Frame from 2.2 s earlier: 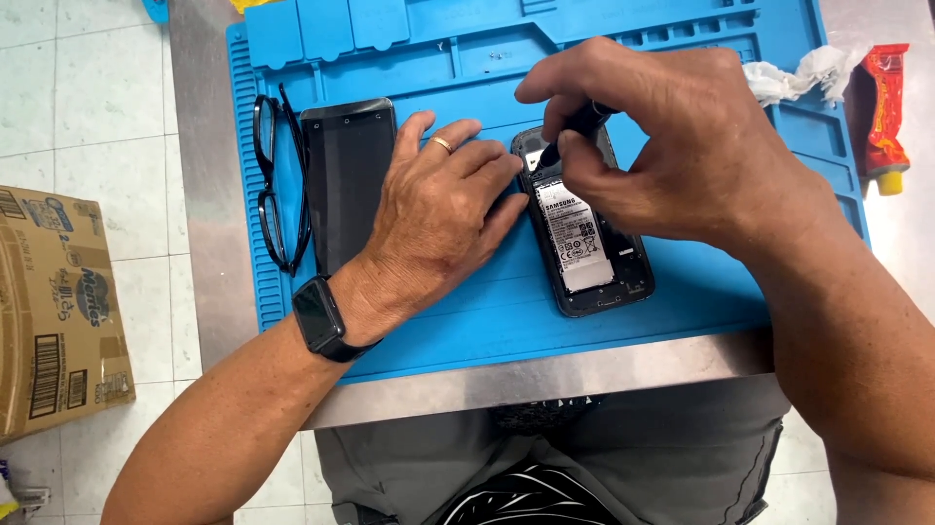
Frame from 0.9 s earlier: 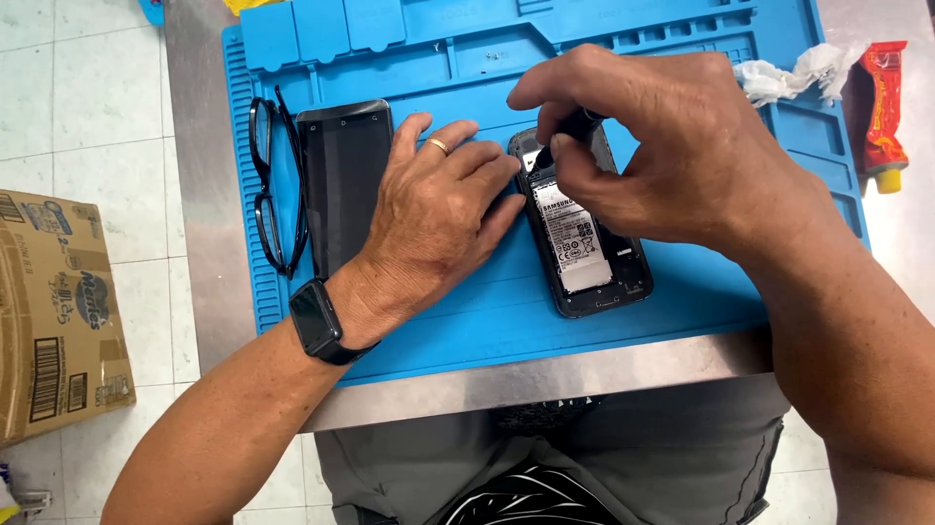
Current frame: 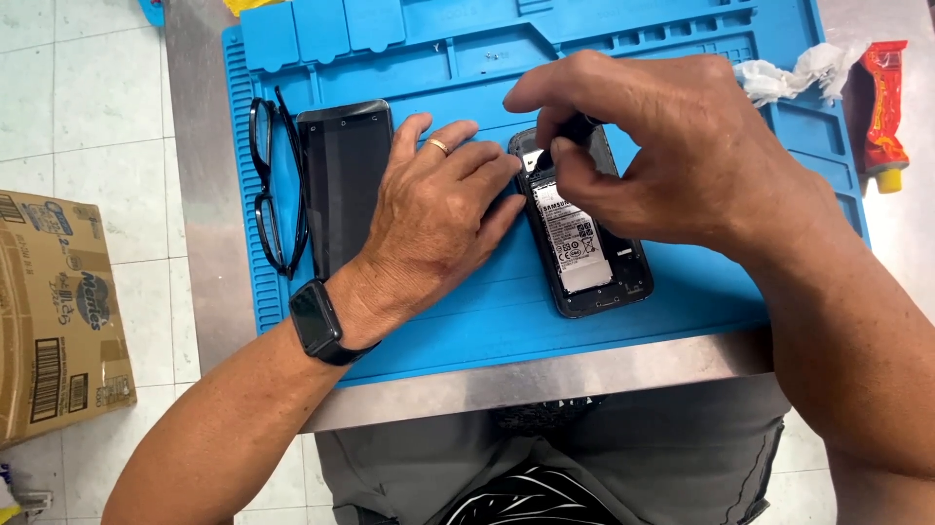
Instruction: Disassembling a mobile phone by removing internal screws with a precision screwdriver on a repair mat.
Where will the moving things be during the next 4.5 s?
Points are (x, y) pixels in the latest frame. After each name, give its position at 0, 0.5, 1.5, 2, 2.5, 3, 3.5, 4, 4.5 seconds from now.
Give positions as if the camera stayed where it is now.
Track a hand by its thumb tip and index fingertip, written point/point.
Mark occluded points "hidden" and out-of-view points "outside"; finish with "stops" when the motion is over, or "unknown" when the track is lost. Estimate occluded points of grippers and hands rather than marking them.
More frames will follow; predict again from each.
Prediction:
black precision screwdriver: (573, 130) (569, 134) (572, 134) (572, 134) (573, 135) (575, 133) (580, 124) (616, 77) (610, 84)
right hand: (571, 133)/(518, 106) (568, 137)/(515, 110) (570, 133)/(518, 109) (570, 134)/(519, 108) (570, 136)/(519, 109) (574, 135)/(519, 110) (575, 124)/(528, 100) (595, 57)/(601, 20) (594, 49)/(605, 27)

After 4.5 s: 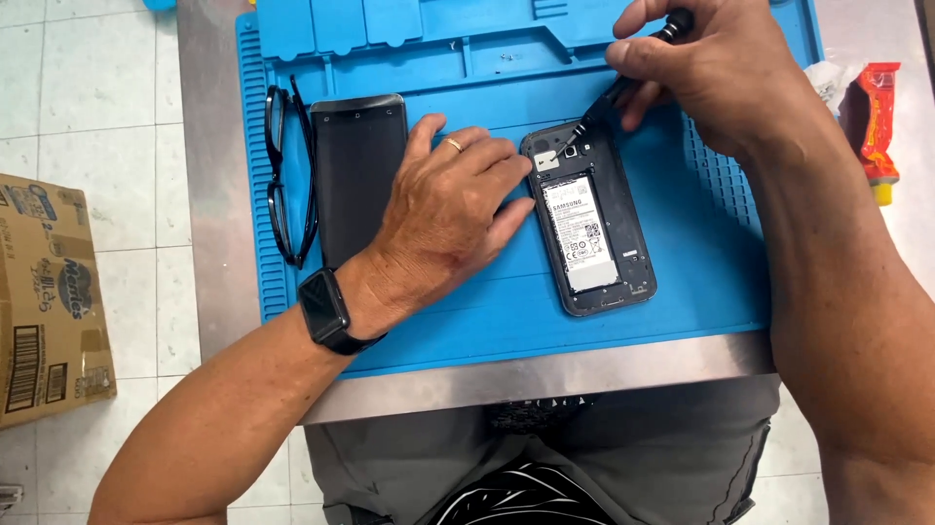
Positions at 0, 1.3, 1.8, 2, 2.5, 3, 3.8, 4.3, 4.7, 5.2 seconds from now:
black precision screwdriver: (621, 88) (610, 96) (610, 96) (610, 97) (612, 96) (634, 30) outside (725, 5) (681, 92) (650, 87)
left hand: (529, 201)/(524, 165) (529, 197)/(525, 165) (529, 196)/(525, 165) (529, 197)/(525, 166) (530, 199)/(526, 165) (516, 173)/(505, 124) (520, 16)/(514, 22) (524, 140)/(538, 118) (524, 145)/(541, 133) (512, 134)/(544, 127)
right hand: (607, 54)/(619, 33) (588, 66)/(602, 50) (587, 66)/(598, 48) (588, 67)/(598, 47) (592, 64)/(604, 45) outside outside outside (688, 34)/(688, 54) (663, 39)/(666, 23)

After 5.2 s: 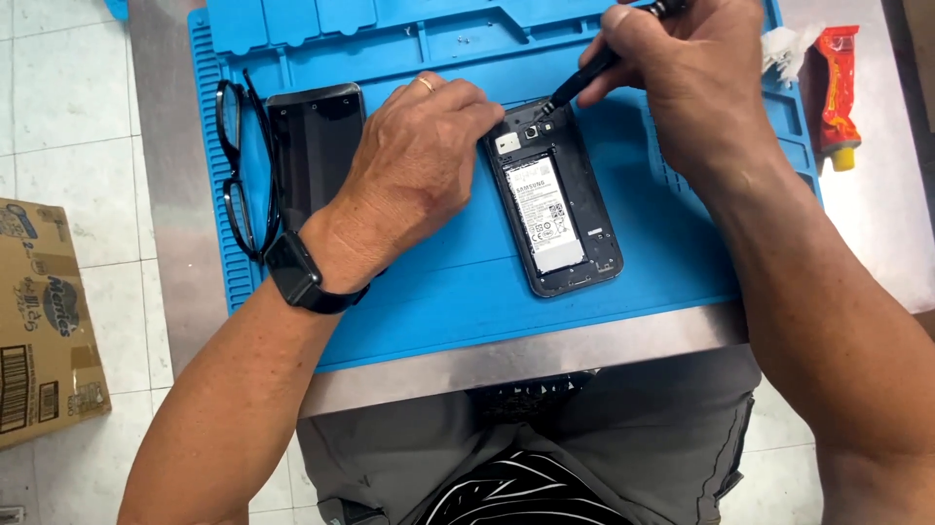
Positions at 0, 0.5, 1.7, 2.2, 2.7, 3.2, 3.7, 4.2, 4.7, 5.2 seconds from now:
black precision screwdriver: (599, 63) (597, 69) (627, 73) (622, 79) (600, 88) (597, 71) (593, 70) (586, 76) (577, 71) (605, 81)
right hand: (607, 13)/outside (595, 25)/(604, 15) (632, 17)/(627, 39) (609, 20)/(629, 31) (584, 100)/(568, 51) (577, 51)/(548, 34) (542, 79)/(557, 7) (548, 91)/(536, 34) (592, 78)/(544, 22) (596, 69)/(583, 60)

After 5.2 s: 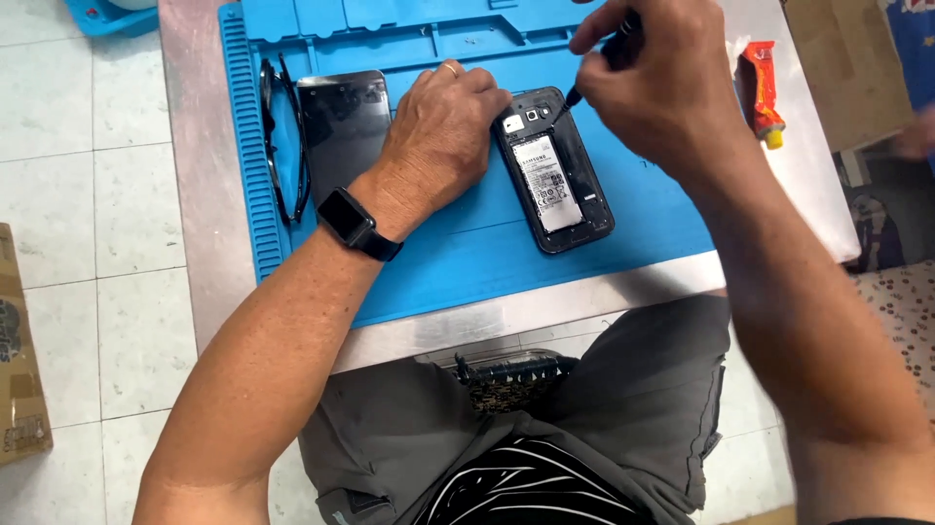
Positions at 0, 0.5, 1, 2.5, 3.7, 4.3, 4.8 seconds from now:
black precision screwdriver: (602, 64) (630, 57) (581, 103) (617, 70) (618, 70) (618, 70) (610, 67)
right hand: (594, 55)/(585, 47) (612, 70)/(604, 7) (595, 121)/(595, 116) (607, 57)/(623, 47) (605, 59)/(624, 49) (603, 57)/(625, 48) (595, 62)/(615, 53)

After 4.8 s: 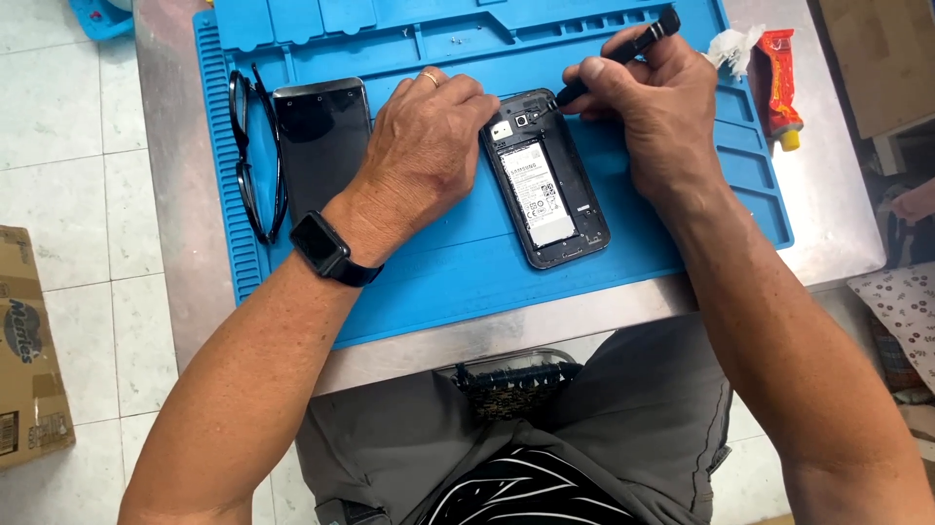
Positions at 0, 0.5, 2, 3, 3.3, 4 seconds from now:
black precision screwdriver: (602, 69) (586, 79) (622, 75) stops
right hand: (585, 64)/(608, 53) (563, 76)/(586, 63) (611, 64)/(614, 59) stops

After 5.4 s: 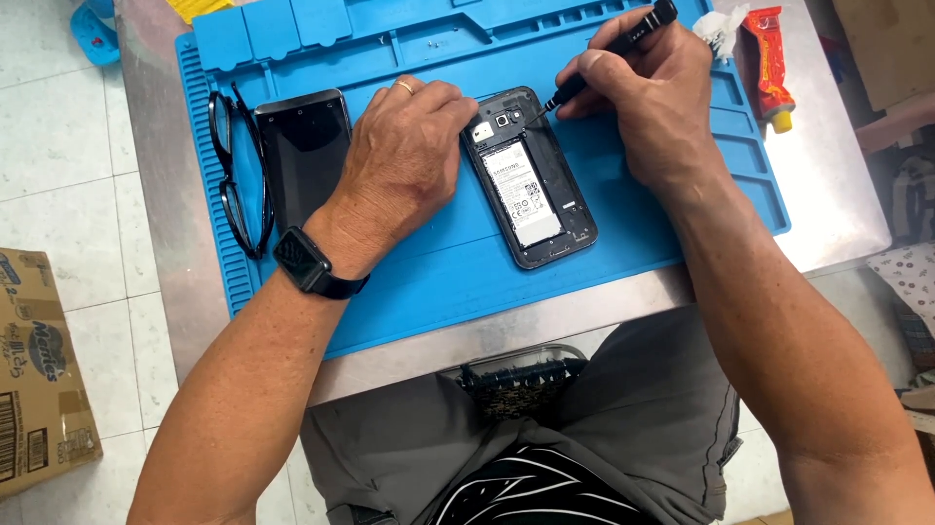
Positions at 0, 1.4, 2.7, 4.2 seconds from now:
black precision screwdriver: (596, 69) (595, 69) (631, 52) (641, 50)
left hand: (447, 122)/(473, 111) (449, 125)/(472, 109) (508, 121)/(486, 138) (510, 123)/(490, 144)
right hand: (584, 54)/(590, 52) (581, 55)/(590, 54) (622, 34)/(627, 34) (635, 27)/(634, 31)

